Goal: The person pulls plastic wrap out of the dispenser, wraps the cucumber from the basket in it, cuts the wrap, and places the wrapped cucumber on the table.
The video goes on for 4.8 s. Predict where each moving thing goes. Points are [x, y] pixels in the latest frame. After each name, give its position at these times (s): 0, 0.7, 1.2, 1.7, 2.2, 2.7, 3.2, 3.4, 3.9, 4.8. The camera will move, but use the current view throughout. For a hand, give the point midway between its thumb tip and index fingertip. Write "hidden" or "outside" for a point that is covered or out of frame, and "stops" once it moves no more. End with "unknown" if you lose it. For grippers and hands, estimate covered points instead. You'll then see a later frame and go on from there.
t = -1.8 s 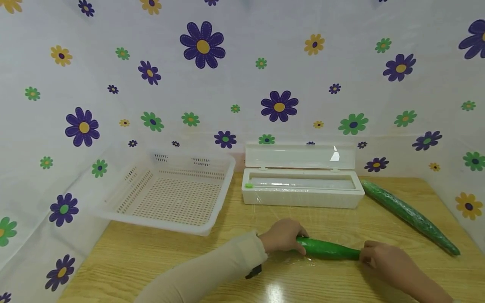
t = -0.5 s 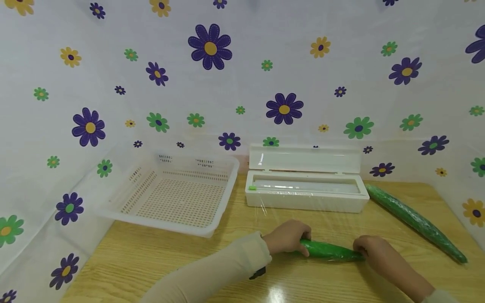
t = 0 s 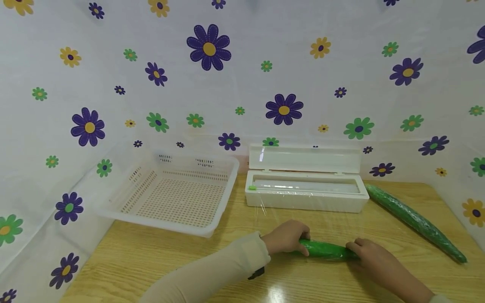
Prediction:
green cucumber: [316, 249] [311, 247] [309, 246] [309, 245] [308, 245] [308, 245] [310, 245] [309, 244] [309, 242] [310, 239]
left hand: [297, 243] [274, 232] [250, 251] [255, 234] [258, 230] [257, 229] [269, 237] [267, 233] [272, 231] [270, 223]
right hand: [334, 251] [335, 246] [334, 244] [334, 243] [334, 243] [334, 243] [335, 243] [336, 243] [331, 240] [331, 237]

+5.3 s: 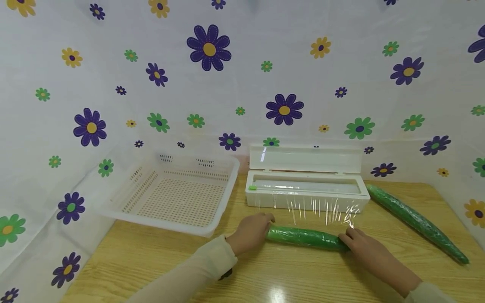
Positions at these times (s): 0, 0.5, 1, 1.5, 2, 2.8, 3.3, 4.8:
green cucumber: [311, 238] [311, 237] [311, 234] [310, 231] [309, 231] [311, 230] [312, 228] [312, 220]
clear plastic wrap sheet: [311, 215] [311, 215] [311, 212] [310, 211] [310, 211] [310, 210] [310, 208] [311, 204]
left hand: [263, 218] [276, 228] [273, 223] [271, 220] [270, 220] [262, 219] [261, 219] [262, 214]
right hand: [330, 236] [330, 234] [329, 228] [317, 224] [323, 225] [336, 227] [336, 225] [335, 219]

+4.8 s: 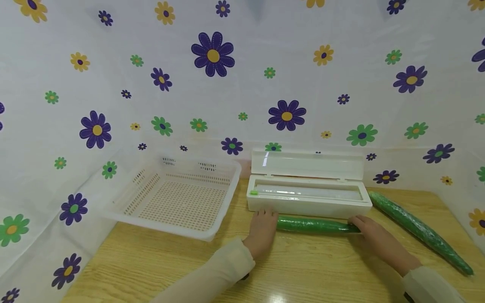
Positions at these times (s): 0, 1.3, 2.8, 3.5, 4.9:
left hand: [263, 219] [265, 217] [266, 215] [248, 214] [255, 211]

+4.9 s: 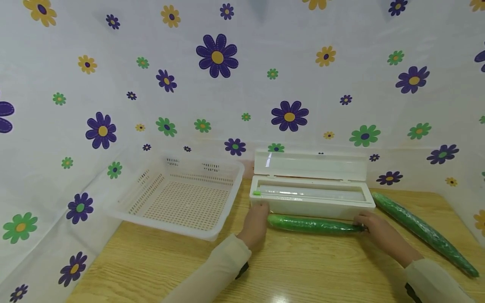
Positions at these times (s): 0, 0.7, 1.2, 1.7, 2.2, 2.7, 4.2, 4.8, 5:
clear plastic wrap sheet: [314, 210] [314, 209] [313, 207] [314, 208] [314, 207] [314, 207] [312, 208] [329, 210] [329, 210]
left hand: [258, 211] [262, 216] [261, 211] [267, 211] [269, 209] [269, 211] [246, 196] [253, 191] [259, 190]
right hand: [343, 225] [343, 224] [341, 219] [341, 218] [342, 217] [342, 221] [342, 217] [316, 205] [299, 197]

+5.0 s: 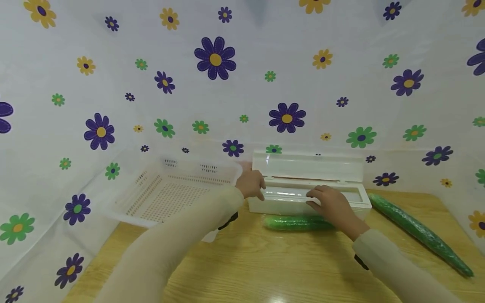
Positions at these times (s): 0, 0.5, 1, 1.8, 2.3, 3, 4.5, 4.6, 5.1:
small green cutter slider: hidden hidden hidden [259, 193] [262, 194] [264, 194] [336, 199] [349, 200] [364, 203]
left hand: [256, 191] [253, 194] [250, 194] [248, 194] [247, 194] [256, 194] stops
right hand: [296, 198] [266, 189] [248, 191] [247, 192] [253, 194] [255, 193] [323, 198] [335, 199] [354, 201]

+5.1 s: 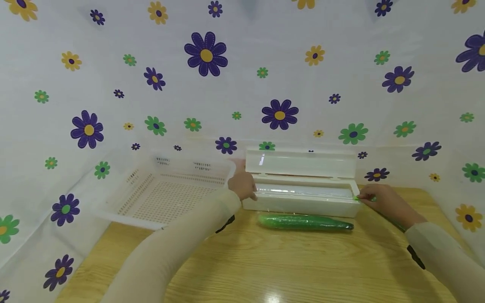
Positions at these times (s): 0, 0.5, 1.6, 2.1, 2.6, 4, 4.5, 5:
clear plastic wrap sheet: [305, 208] [305, 208] [297, 215] [298, 217] [294, 221] [294, 226] stops
left hand: [249, 193] [249, 191] [255, 201] [254, 204] [252, 205] [249, 208] [252, 217] [255, 233]
right hand: [346, 197] [344, 196] [310, 221] [306, 219] [305, 221] [300, 221] [298, 219] [299, 218]

